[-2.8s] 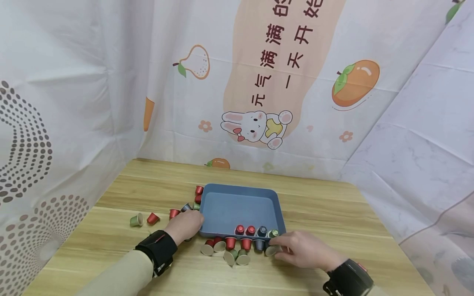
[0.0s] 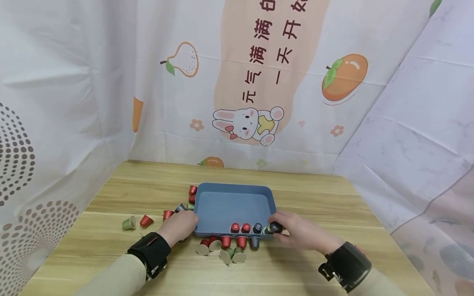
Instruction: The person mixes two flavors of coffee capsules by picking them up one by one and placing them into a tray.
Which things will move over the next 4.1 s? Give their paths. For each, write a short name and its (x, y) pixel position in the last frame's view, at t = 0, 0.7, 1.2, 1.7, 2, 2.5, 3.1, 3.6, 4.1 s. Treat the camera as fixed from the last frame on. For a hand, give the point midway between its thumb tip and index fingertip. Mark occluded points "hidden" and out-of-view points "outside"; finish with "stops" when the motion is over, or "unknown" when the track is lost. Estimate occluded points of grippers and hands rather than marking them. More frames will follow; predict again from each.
dark blue coffee capsule: (276, 227) (275, 213) (269, 210) (267, 206) (267, 210) (266, 216) (265, 219) stops
right hand: (276, 233) (275, 219) (270, 214) (268, 212) (268, 215) (268, 219) (268, 222) (267, 217) (263, 222)

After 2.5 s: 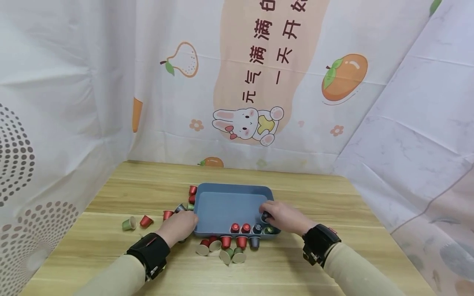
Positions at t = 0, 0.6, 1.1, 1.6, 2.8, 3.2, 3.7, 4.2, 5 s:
right hand: (269, 219) (268, 222) (267, 217) (264, 223) (259, 244) (259, 247) (258, 251) stops

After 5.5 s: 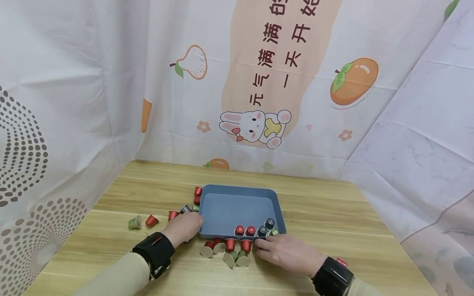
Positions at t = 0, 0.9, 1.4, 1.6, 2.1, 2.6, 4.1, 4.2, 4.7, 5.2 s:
dark blue coffee capsule: (259, 247) (265, 232) (268, 224) (272, 218) (275, 213) (275, 209) (271, 214) stops
right hand: (266, 256) (265, 244) (271, 229) (273, 223) (275, 217) (275, 214) (276, 211) (277, 208) (281, 203) (284, 206)

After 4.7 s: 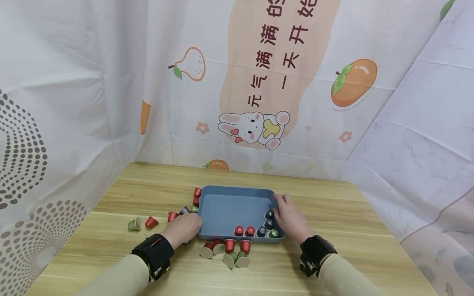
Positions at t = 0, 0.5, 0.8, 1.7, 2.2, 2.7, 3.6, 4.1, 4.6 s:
green coffee capsule: (135, 224) (135, 224) (135, 224) (135, 224) (135, 224) (135, 224) (140, 218) (148, 208) (164, 191)
left hand: (200, 230) (200, 230) (199, 230) (192, 218) (155, 211) unknown

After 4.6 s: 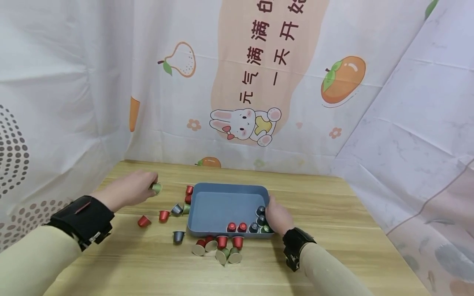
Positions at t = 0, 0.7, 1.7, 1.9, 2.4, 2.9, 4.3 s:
green coffee capsule: (156, 188) (194, 185) (213, 207) (213, 209) (210, 214) stops
left hand: (157, 194) (195, 190) (214, 209) (213, 211) (211, 213) (211, 215) (170, 210)

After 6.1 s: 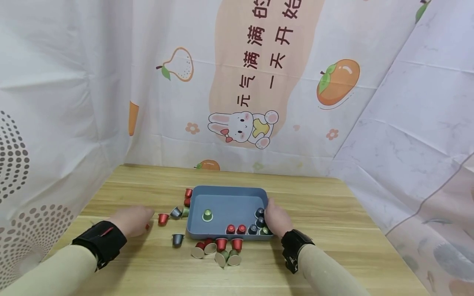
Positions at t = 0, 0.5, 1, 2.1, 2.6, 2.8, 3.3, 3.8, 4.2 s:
red coffee capsule: hidden hidden hidden (167, 197) (180, 193) (187, 194) (202, 198) (202, 209) (200, 215)

